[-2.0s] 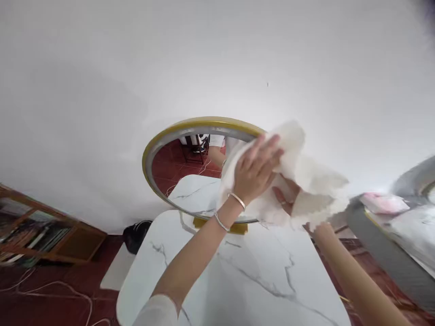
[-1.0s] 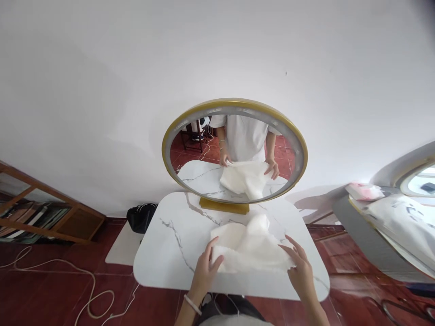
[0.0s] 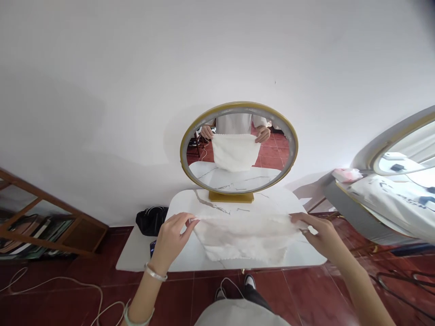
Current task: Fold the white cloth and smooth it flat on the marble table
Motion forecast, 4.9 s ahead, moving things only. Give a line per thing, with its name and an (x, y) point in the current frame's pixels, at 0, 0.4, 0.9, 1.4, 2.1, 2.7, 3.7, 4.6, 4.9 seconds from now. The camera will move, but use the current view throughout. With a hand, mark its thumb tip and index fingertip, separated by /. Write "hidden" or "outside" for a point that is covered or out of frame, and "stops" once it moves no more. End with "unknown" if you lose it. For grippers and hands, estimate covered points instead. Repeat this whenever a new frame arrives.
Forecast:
white cloth: (245, 238) (243, 242) (241, 245) (250, 242) (315, 200) (330, 242) (284, 237) (275, 217) (283, 229)
left hand: (197, 219)/(196, 220) (202, 225)/(200, 229) (200, 228)/(198, 230) (202, 236)/(194, 242) (260, 197)/(259, 202) (272, 208)/(275, 217) (259, 210)/(254, 202) (266, 200)/(264, 194) (274, 217)/(271, 204)
right hand: (302, 228)/(292, 221) (297, 233)/(287, 229) (290, 232)/(287, 234) (314, 236)/(319, 238) (371, 202)/(366, 201) (360, 208)/(354, 210) (278, 217)/(272, 206) (269, 195)/(267, 188) (278, 213)/(277, 201)

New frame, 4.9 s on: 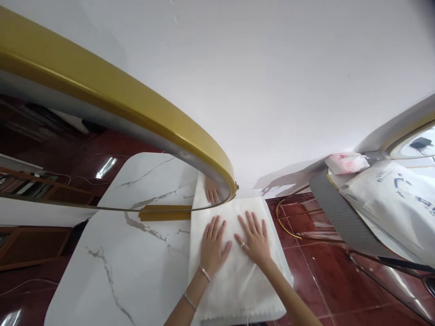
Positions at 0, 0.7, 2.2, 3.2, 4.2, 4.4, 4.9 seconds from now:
white cloth: (237, 263) (239, 242) (233, 270) (186, 272) (152, 272) (134, 272) (131, 269)
left hand: (229, 241)/(227, 222) (229, 257)/(222, 237) (197, 242)/(196, 238) (206, 232)/(203, 214) (199, 241)/(198, 220) (178, 240)/(176, 220) (174, 244)/(175, 224)
right hand: (237, 233)/(238, 216) (253, 243)/(251, 227) (245, 286)/(249, 265) (199, 291)/(201, 266) (166, 296)/(170, 271) (143, 298)/(146, 273) (140, 299)/(143, 276)

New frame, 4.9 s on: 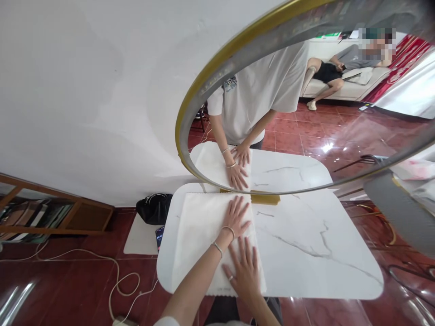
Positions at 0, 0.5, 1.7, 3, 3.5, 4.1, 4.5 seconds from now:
white cloth: (214, 237) (212, 237) (207, 250) (255, 244) (252, 250) (300, 244) (292, 119)
left hand: (248, 221)/(249, 204) (205, 214)/(203, 201) (199, 242)/(200, 225) (246, 235)/(239, 219) (243, 226)/(255, 215) (333, 210)/(390, 195) (319, 27)/outside
right hand: (226, 264)/(229, 243) (219, 217)/(220, 202) (214, 230)/(212, 216) (258, 237)/(258, 222) (247, 251)/(251, 235) (284, 226)/(330, 211) (280, 133)/(338, 97)

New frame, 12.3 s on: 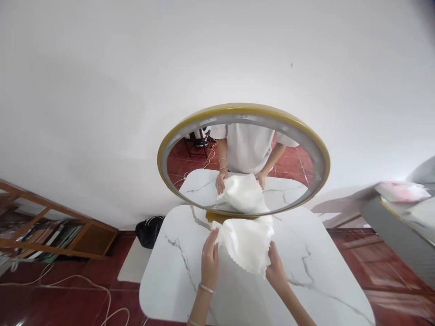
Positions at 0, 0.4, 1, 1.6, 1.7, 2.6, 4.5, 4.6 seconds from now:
white cloth: (246, 242) (248, 260) (235, 279) (232, 287) (232, 287) (331, 287) (288, 248) (294, 251)
left hand: (215, 244)/(217, 230) (219, 267)/(224, 247) (198, 278)/(200, 271) (192, 288)/(190, 284) (189, 293)/(186, 294) (244, 296)/(235, 298) unknown
right hand: (257, 256)/(262, 241) (269, 297)/(251, 278) (275, 287)/(277, 276) (268, 299)/(268, 304) (272, 301)/(269, 305) outside (281, 213)/(281, 203) (286, 220)/(284, 208)

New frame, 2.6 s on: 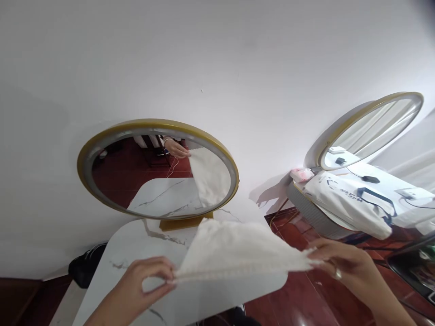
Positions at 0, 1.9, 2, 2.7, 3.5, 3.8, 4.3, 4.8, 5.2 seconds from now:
white cloth: (238, 251) (238, 236) (241, 237) (243, 228) (251, 257) (253, 249) (248, 262) (232, 266) (200, 273)
right hand: (314, 263)/(310, 260) (232, 208)/(232, 199) (235, 213)/(234, 203) (238, 207)/(238, 197) (248, 239)/(247, 224) (251, 235)/(252, 219) (249, 252)/(251, 234) (230, 242)/(232, 227) (202, 245)/(203, 229)

